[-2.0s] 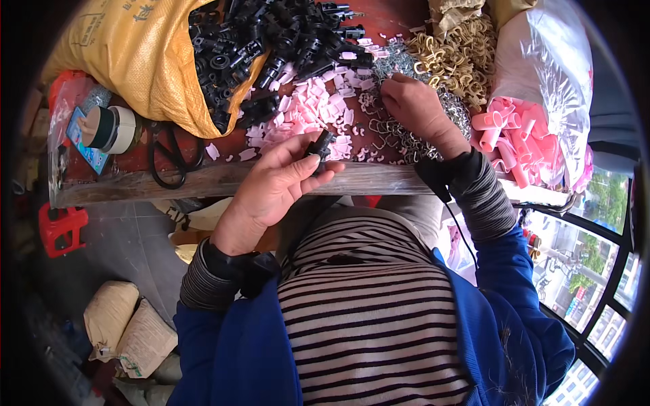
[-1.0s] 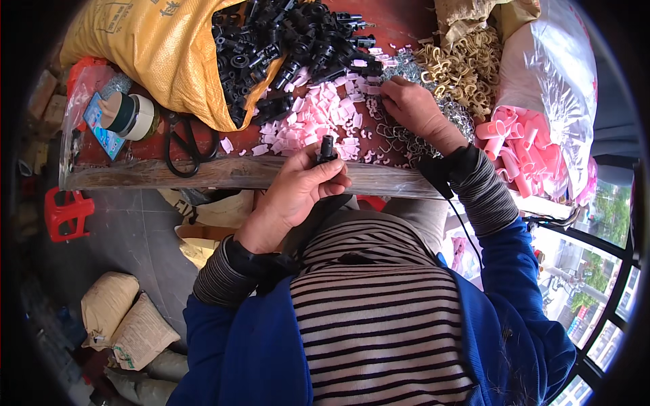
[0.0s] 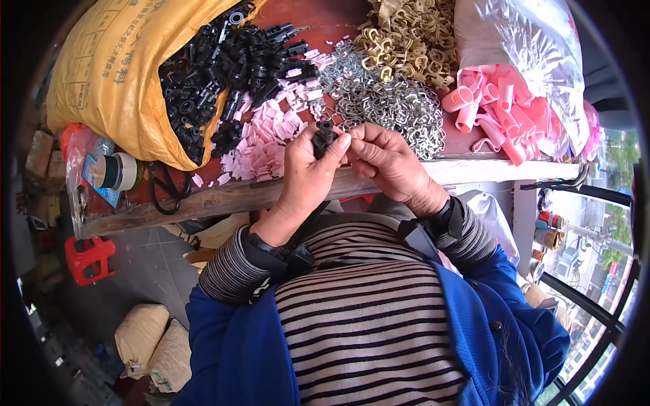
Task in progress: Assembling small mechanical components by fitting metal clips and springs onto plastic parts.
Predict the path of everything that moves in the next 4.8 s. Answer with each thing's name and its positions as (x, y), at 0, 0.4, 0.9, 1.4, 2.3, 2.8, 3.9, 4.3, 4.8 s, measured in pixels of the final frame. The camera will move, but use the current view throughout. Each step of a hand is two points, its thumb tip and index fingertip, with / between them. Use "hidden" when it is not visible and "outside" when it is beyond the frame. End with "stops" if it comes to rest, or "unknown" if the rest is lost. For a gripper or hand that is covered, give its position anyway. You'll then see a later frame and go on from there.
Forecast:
black plastic part: (324, 138) (355, 130) (353, 145) (353, 151) (344, 136) (353, 129) (360, 141) (375, 137) (374, 140)
silver metal clip: hidden hidden hidden hidden hidden (394, 112) (376, 150) hidden hidden
left hand: (346, 138)/(343, 140) (351, 127)/(363, 126) (343, 148)/(359, 144) (346, 158)/(361, 155) (335, 144)/(342, 142) (342, 137)/(351, 134) (340, 148)/(357, 141) (364, 149)/(374, 144) (361, 151)/(370, 143)
right hand: (358, 139)/(349, 147) (374, 138)/(373, 139) (362, 160)/(362, 149) (362, 163)/(365, 157) (413, 99)/(412, 102) (408, 111)/(401, 114) (377, 148)/(382, 144) (382, 156)/(388, 152) (395, 137)/(396, 128)

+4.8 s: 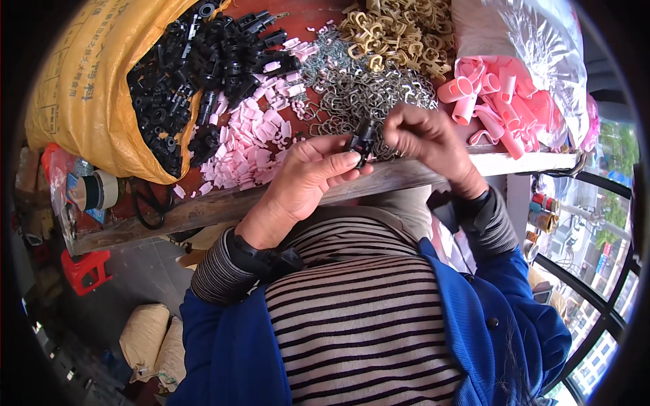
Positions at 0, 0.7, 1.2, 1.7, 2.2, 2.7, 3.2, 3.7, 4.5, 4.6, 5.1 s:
black plastic part: (364, 141) (339, 144) (359, 149) (286, 137) (244, 139) (272, 147) (336, 138) (332, 141) (325, 145) (347, 148) (378, 172)
pink plastic sleeve: hidden hidden hidden hidden hidden hidden (456, 91) (456, 91) (405, 115) (382, 152) (394, 171)
tan plastic clip: hidden (365, 131) (356, 155) (287, 147) (249, 148) hidden hidden hidden (331, 147) (336, 155) hidden
small pink plastic tab: hidden hidden hidden hidden hidden hidden (347, 159) (374, 167) hidden hidden hidden
left hand: (350, 155)/(360, 144) (324, 156)/(333, 144) (345, 163)/(355, 152) (280, 156)/(293, 145) (246, 158)/(254, 145) (275, 157)/(282, 139) (332, 151)/(340, 140) (364, 149)/(374, 147) (322, 146)/(332, 136) (325, 150)/(336, 140) (370, 169)/(370, 162)
right hand: (387, 137)/(388, 126) (375, 122)/(372, 124) (364, 159)/(366, 153) (311, 132)/(305, 125) (293, 115)/(290, 106) (299, 141)/(300, 140) (341, 139)/(351, 139) (382, 151)/(390, 139) (412, 127)/(412, 101) (380, 163)/(378, 129) (383, 194)/(376, 158)

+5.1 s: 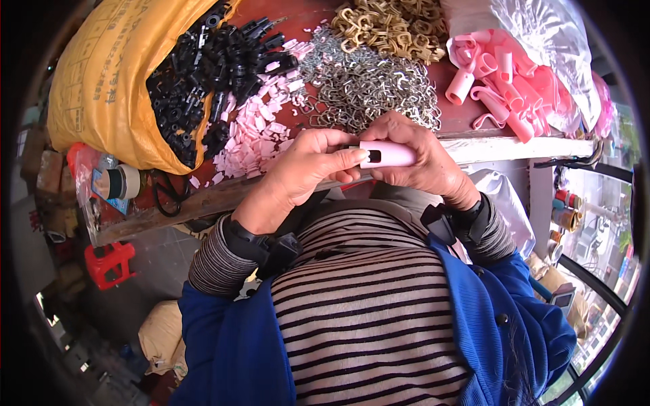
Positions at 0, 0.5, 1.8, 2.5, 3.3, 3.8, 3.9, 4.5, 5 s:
black plastic part: (372, 155) (369, 175) hidden hidden hidden hidden hidden hidden hidden
black plastic part: hidden hidden hidden (220, 138) (260, 134) (279, 114) (279, 111) (277, 116) (288, 129)
pink plastic sleeve: (388, 154) (379, 183) hidden hidden hidden hidden hidden hidden hidden
left hand: (362, 153)/(366, 147) (360, 160)/(368, 146) (208, 137)/(206, 122) (217, 145)/(214, 131) (281, 126)/(284, 112) (307, 109)/(309, 110) (305, 107)/(307, 110) (304, 109)/(305, 106) (308, 112)/(304, 111)
right hand: (377, 177)/(367, 142) (365, 209)/(340, 151) (316, 96)/(309, 89) (311, 91)/(304, 82) (321, 108)/(320, 112) (314, 109)/(316, 116) (313, 110)/(316, 112) (312, 103)/(315, 110) (317, 115)/(319, 120)

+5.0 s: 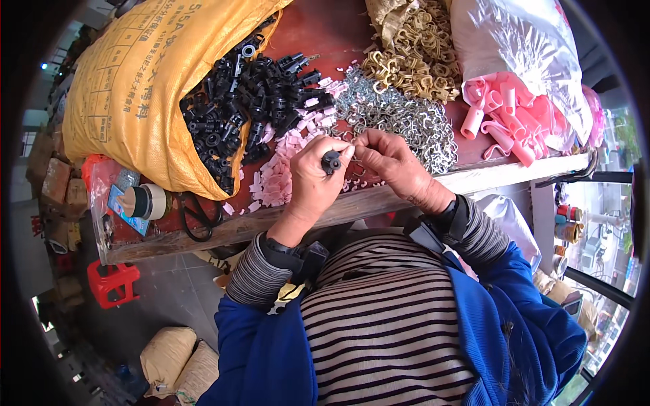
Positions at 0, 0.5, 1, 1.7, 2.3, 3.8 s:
black plastic part: (331, 161) (329, 142) (349, 161) (357, 189) (365, 173) (376, 183)
left hand: (349, 147)/(345, 146) (338, 133)/(346, 133) (334, 151)/(357, 155) (352, 193)/(370, 187) (353, 173)/(369, 172) (360, 187)/(377, 174)
right hand: (357, 150)/(358, 154) (363, 147)/(367, 146) (363, 168)/(364, 160) (369, 200)/(365, 196) (414, 146)/(416, 142) (384, 164)/(375, 165)

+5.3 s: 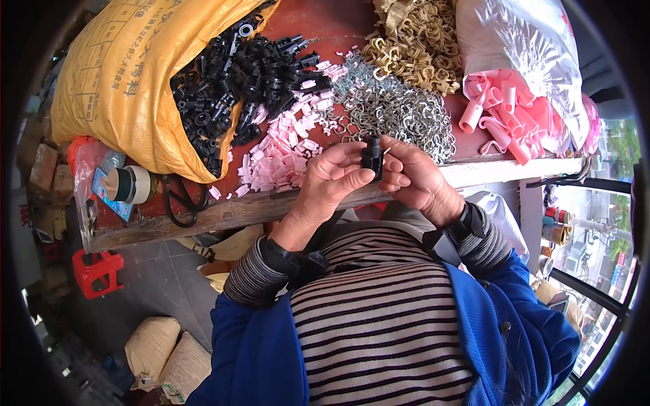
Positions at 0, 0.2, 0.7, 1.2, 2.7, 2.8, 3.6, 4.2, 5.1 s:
black plastic part: (372, 159) (375, 157) (365, 148) (350, 151) (368, 165) (369, 165) (366, 157) (329, 160) (353, 150)
silver metal clip: (386, 151) (387, 148) (377, 148) (365, 149) hidden hidden hidden hidden hidden
left hand: (369, 175)/(368, 145) (374, 171)/(374, 143) (363, 161)/(361, 134) (337, 159)/(345, 145) (352, 166)/(370, 162) (353, 166)/(371, 163) (356, 163)/(369, 158) (323, 170)/(337, 162) (346, 160)/(356, 151)
right hand: (387, 135)/(382, 148) (387, 134)/(383, 146) (379, 137)/(374, 145) (371, 150)/(364, 145) (379, 168)/(385, 170) (380, 169)/(386, 170) (374, 170)/(381, 166) (372, 139)/(376, 133) (398, 122)/(395, 134)

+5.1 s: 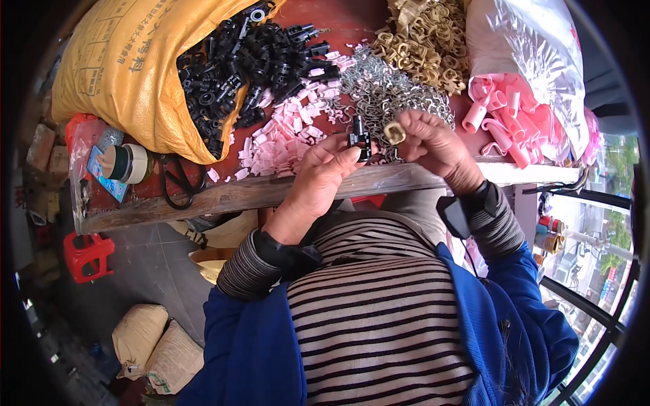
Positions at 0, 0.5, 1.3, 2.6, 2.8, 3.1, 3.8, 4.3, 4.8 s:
black plastic part: (359, 139) (354, 133) (334, 124) (278, 135) (277, 136) (310, 150) (356, 143) (369, 146) (384, 144)
tan plastic clip: (394, 133) (376, 136) (356, 139) (282, 145) (284, 145) (317, 158) (354, 153) (361, 154) (376, 150)
small pink plastic tab: hidden hidden hidden hidden hidden hidden (363, 157) (367, 168) (382, 155)
left hand: (351, 149)/(361, 141) (348, 144)/(357, 132) (333, 136)/(334, 127) (281, 150)/(284, 138) (287, 151)/(287, 136) (318, 167)/(317, 152) (353, 154)/(358, 146) (361, 157)/(372, 154) (378, 154)/(382, 153)
right hand: (405, 115)/(400, 126) (383, 125)/(377, 130) (366, 140)/(362, 138) (324, 134)/(314, 116) (325, 129)/(319, 116) (339, 134)/(342, 128) (366, 156)/(367, 153) (376, 166)/(375, 147) (481, 128)/(473, 110)

